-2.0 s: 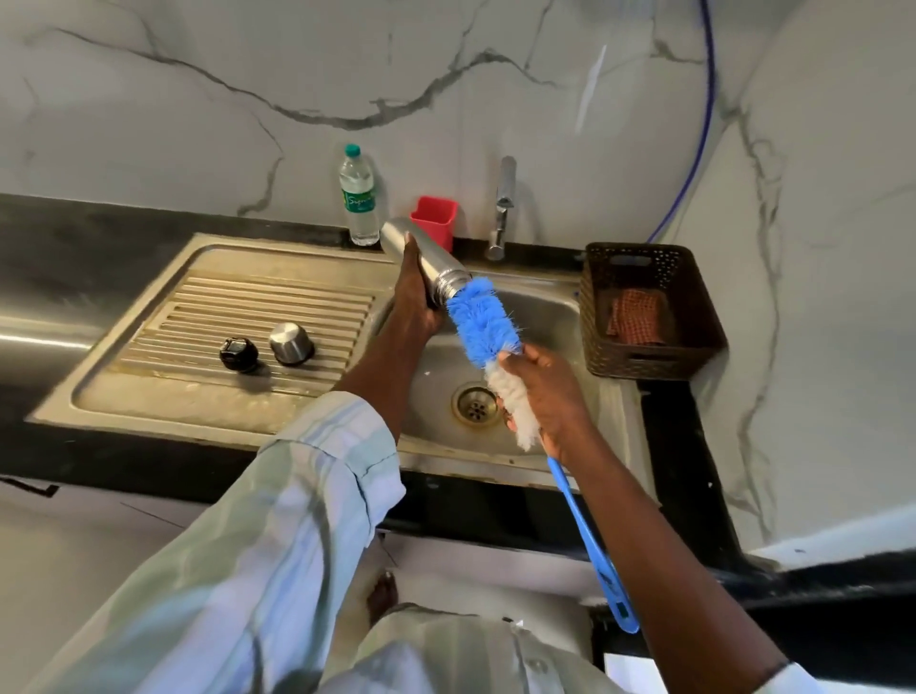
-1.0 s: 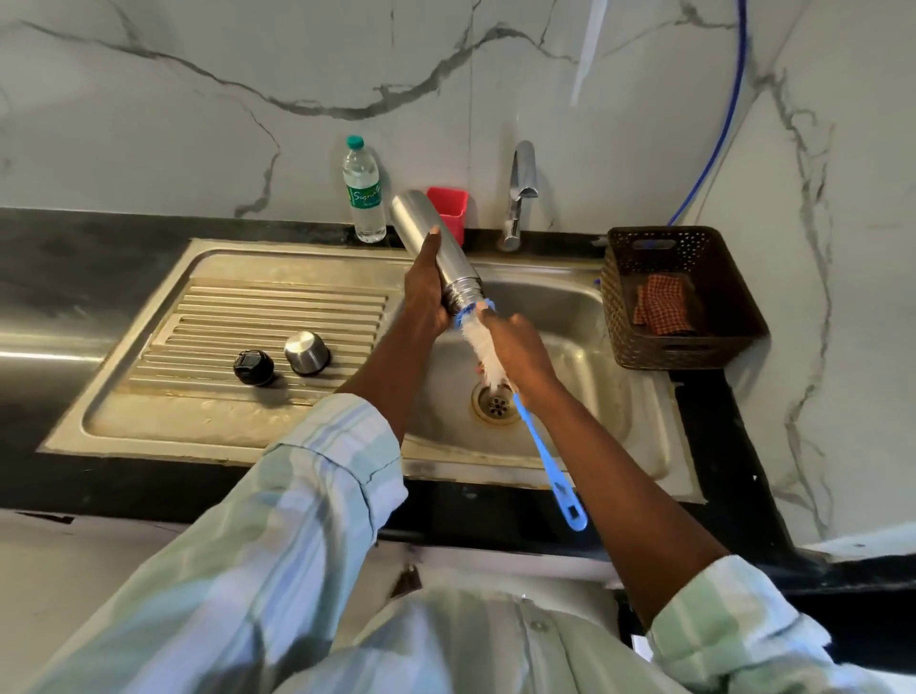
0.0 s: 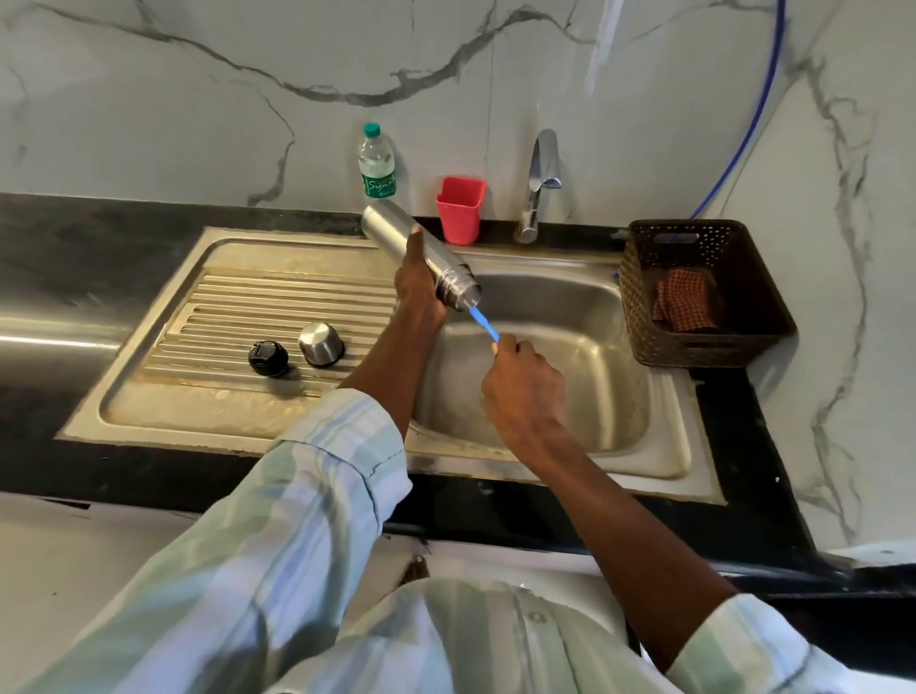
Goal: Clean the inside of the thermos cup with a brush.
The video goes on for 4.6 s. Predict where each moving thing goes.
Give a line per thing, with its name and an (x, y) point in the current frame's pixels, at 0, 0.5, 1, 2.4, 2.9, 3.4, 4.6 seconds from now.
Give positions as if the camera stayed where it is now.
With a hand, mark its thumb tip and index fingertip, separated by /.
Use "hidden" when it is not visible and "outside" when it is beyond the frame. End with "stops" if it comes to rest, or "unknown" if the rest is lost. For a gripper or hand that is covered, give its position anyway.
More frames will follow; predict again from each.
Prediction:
stainless steel thermos: (419, 253) (422, 252) (450, 231) (464, 232) (440, 233) (450, 245) (436, 246)
left hand: (429, 229)/(436, 257) (444, 232)/(443, 260) (478, 222)/(475, 244) (474, 230)/(481, 244) (447, 225)/(465, 234) (476, 223)/(465, 238) (433, 224)/(455, 240)
right hand: (505, 355)/(509, 348) (496, 347)/(508, 354) (492, 337)/(494, 329) (494, 319)/(486, 323) (483, 336)/(482, 340) (507, 333)/(493, 348) (478, 344)/(474, 355)

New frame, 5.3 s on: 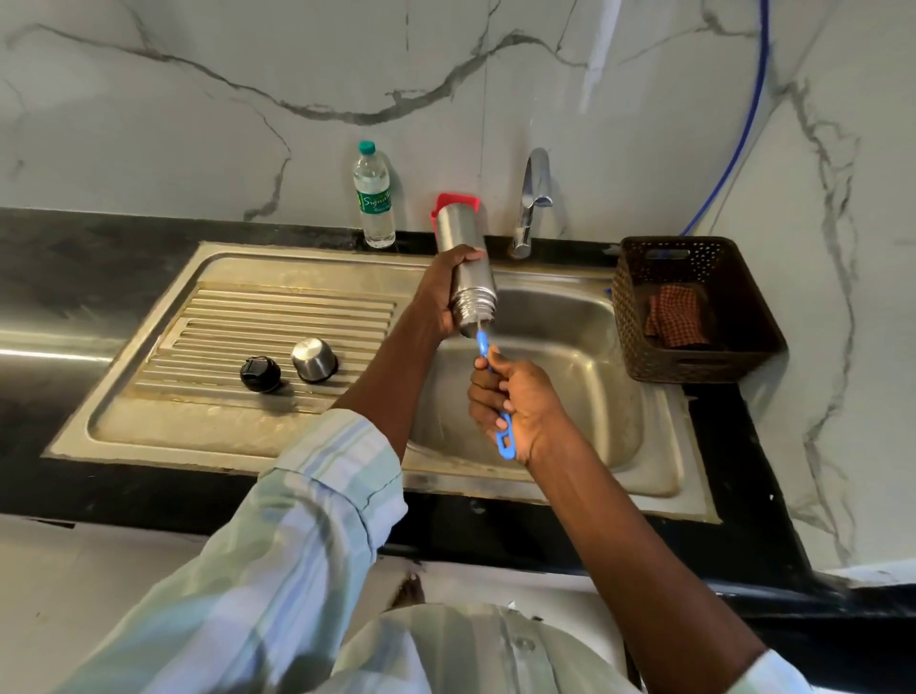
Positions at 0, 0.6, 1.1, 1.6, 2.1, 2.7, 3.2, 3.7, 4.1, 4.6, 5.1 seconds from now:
stainless steel thermos: (467, 263) (458, 255) (433, 248) (439, 267) (460, 258) (455, 262) (458, 261) (456, 257) (467, 254) (478, 266) (484, 259)
blue and white bottle brush: (481, 335) (471, 322) (465, 332) (466, 353) (473, 334) (472, 332) (475, 336) (478, 332) (477, 326) (486, 333) (492, 327)
left hand: (482, 259)/(480, 271) (464, 247)/(472, 262) (443, 239)/(456, 248) (461, 261)/(454, 270) (466, 250)/(471, 263) (462, 248)/(468, 262) (470, 256)/(469, 273) (467, 249)/(470, 265) (469, 253)/(473, 268) (483, 239)/(472, 261) (491, 251)/(487, 266)
right hand: (488, 356)/(483, 365) (477, 345)/(474, 353) (475, 355)/(470, 365) (477, 373)/(467, 390) (478, 353)/(473, 362) (478, 351)/(474, 360) (484, 357)/(476, 369) (482, 353)/(479, 362) (481, 342)/(475, 353) (495, 344)/(484, 363) (496, 343)/(492, 352)

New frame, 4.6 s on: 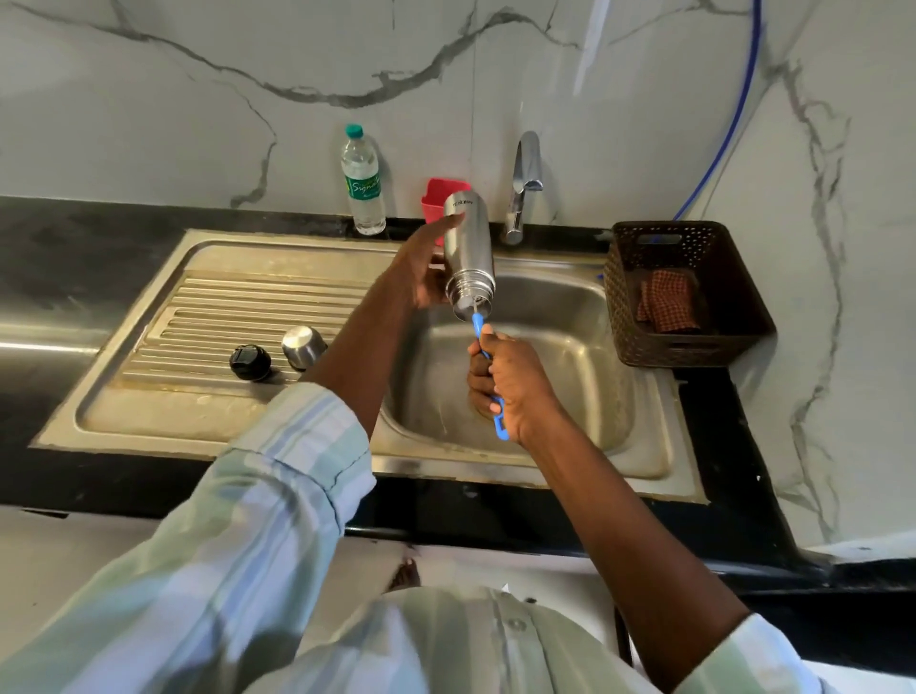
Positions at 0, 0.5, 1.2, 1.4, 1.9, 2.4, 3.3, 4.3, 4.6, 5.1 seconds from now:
stainless steel thermos: (468, 252) (475, 245) (455, 232) (453, 233) (470, 250) (468, 244) (464, 231) (463, 239) (467, 232) (467, 227)
left hand: (472, 225)/(463, 247) (481, 237)/(478, 252) (459, 224)/(460, 240) (456, 224)/(464, 240) (475, 225)/(471, 247) (481, 240)/(477, 252) (469, 221)/(477, 235) (476, 220)/(469, 242) (475, 221)/(473, 240) (470, 215)/(478, 232)

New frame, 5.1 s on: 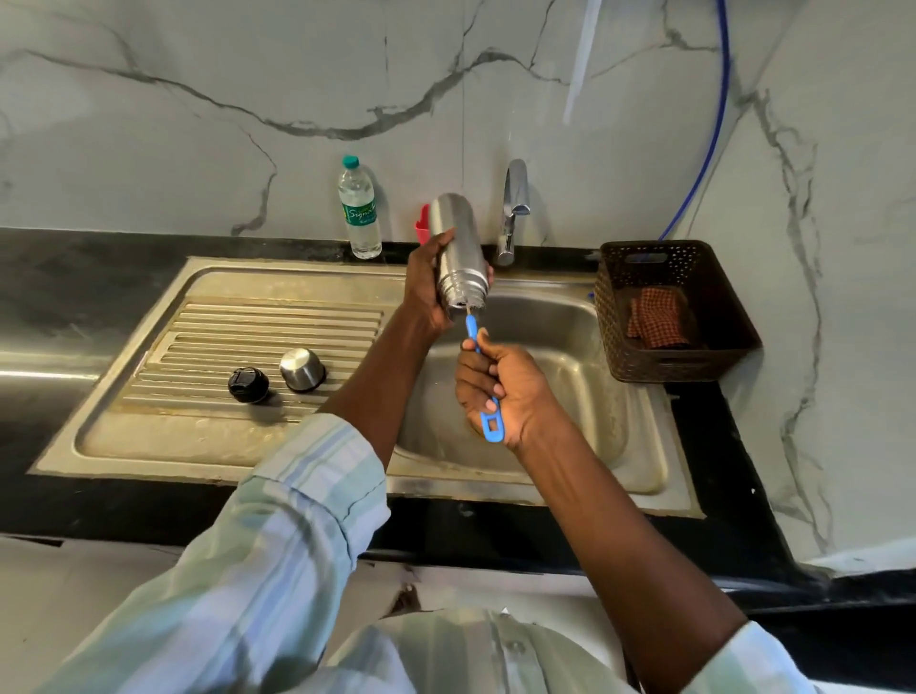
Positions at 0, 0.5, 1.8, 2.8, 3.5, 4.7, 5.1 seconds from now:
stainless steel thermos: (458, 250) (468, 258) (412, 268) (408, 274) (422, 302) (381, 324) (269, 295)
blue and white bottle brush: (471, 322) (479, 330) (463, 349) (492, 400) (514, 429) (507, 414) (424, 385)
left hand: (461, 239)/(469, 255) (468, 236)/(468, 259) (436, 256)/(425, 272) (424, 266)/(416, 280) (432, 296)/(426, 313) (394, 326)/(397, 335) (293, 300)/(299, 307)
right hand: (473, 340)/(469, 352) (484, 341)/(472, 362) (482, 361)/(473, 384) (486, 366)/(470, 393) (467, 369)/(478, 375) (471, 355)/(472, 367) (392, 334)/(386, 347)

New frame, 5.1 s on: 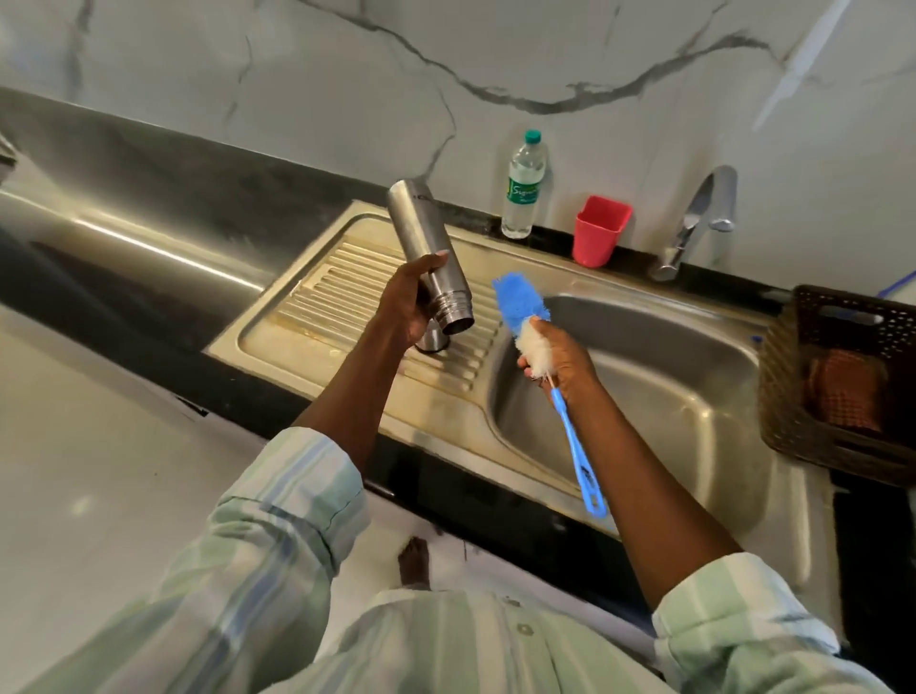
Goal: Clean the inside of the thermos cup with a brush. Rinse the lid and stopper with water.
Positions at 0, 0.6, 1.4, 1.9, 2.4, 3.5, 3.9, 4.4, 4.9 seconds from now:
stainless steel thermos: (429, 255) (385, 220) (379, 228) stops
blue and white bottle brush: (552, 385) (469, 327) (479, 311) (604, 177) (714, 16) (626, 148) (629, 140) stops
left hand: (451, 265)/(451, 272) (394, 261)/(373, 219) (390, 255)/(345, 220) (507, 256)/(500, 215) (559, 194)/(563, 160) (555, 228)/(557, 205) (538, 252)/(541, 223) (445, 284)/(452, 270) (395, 303)/(409, 290)
right hand: (532, 323)/(522, 334) (464, 275)/(461, 283) (488, 256)/(484, 247) (562, 225)/(569, 194) (672, 77)/(662, 104) (605, 199)/(640, 201) (579, 228)/(605, 227) (499, 304)/(494, 291) (413, 341)/(430, 313)

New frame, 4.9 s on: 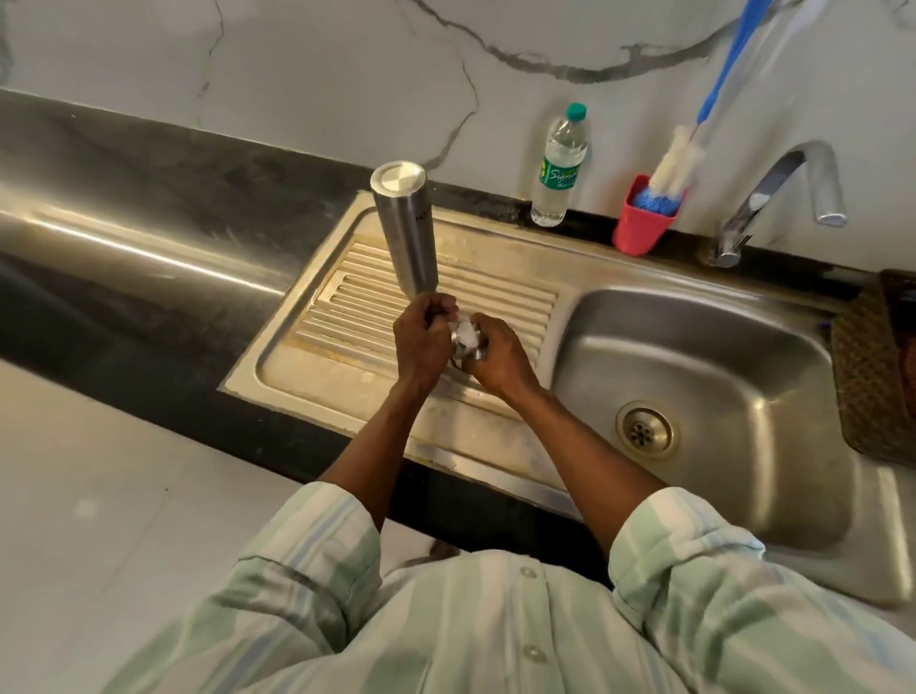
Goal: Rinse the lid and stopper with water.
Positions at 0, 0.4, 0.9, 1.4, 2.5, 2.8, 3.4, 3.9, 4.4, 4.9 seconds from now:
steel thermos lid: (465, 339) (616, 314) (795, 295) (776, 274) (726, 307) (735, 301) (754, 307) (739, 287) (734, 300) (717, 343)
chrome tap handle: (723, 252) (723, 252) (732, 251) (721, 244) (742, 244) stops
left hand: (439, 325)/(453, 306) (539, 301)/(554, 288) (763, 255)/(747, 256) (729, 244)/(736, 255) (711, 293)/(728, 295) (711, 300)/(723, 303) (747, 297)/(749, 289) (713, 288)/(726, 291) (705, 289)/(724, 315) (697, 306)/(706, 310)
right hand: (458, 361)/(471, 325) (596, 318)/(634, 298) (767, 302)/(793, 286) (738, 288)/(772, 257) (727, 280)/(717, 277) (737, 270)/(724, 282) (755, 290)/(755, 281) (730, 292)/(721, 279) (701, 316)/(730, 284) (695, 327)/(700, 339)

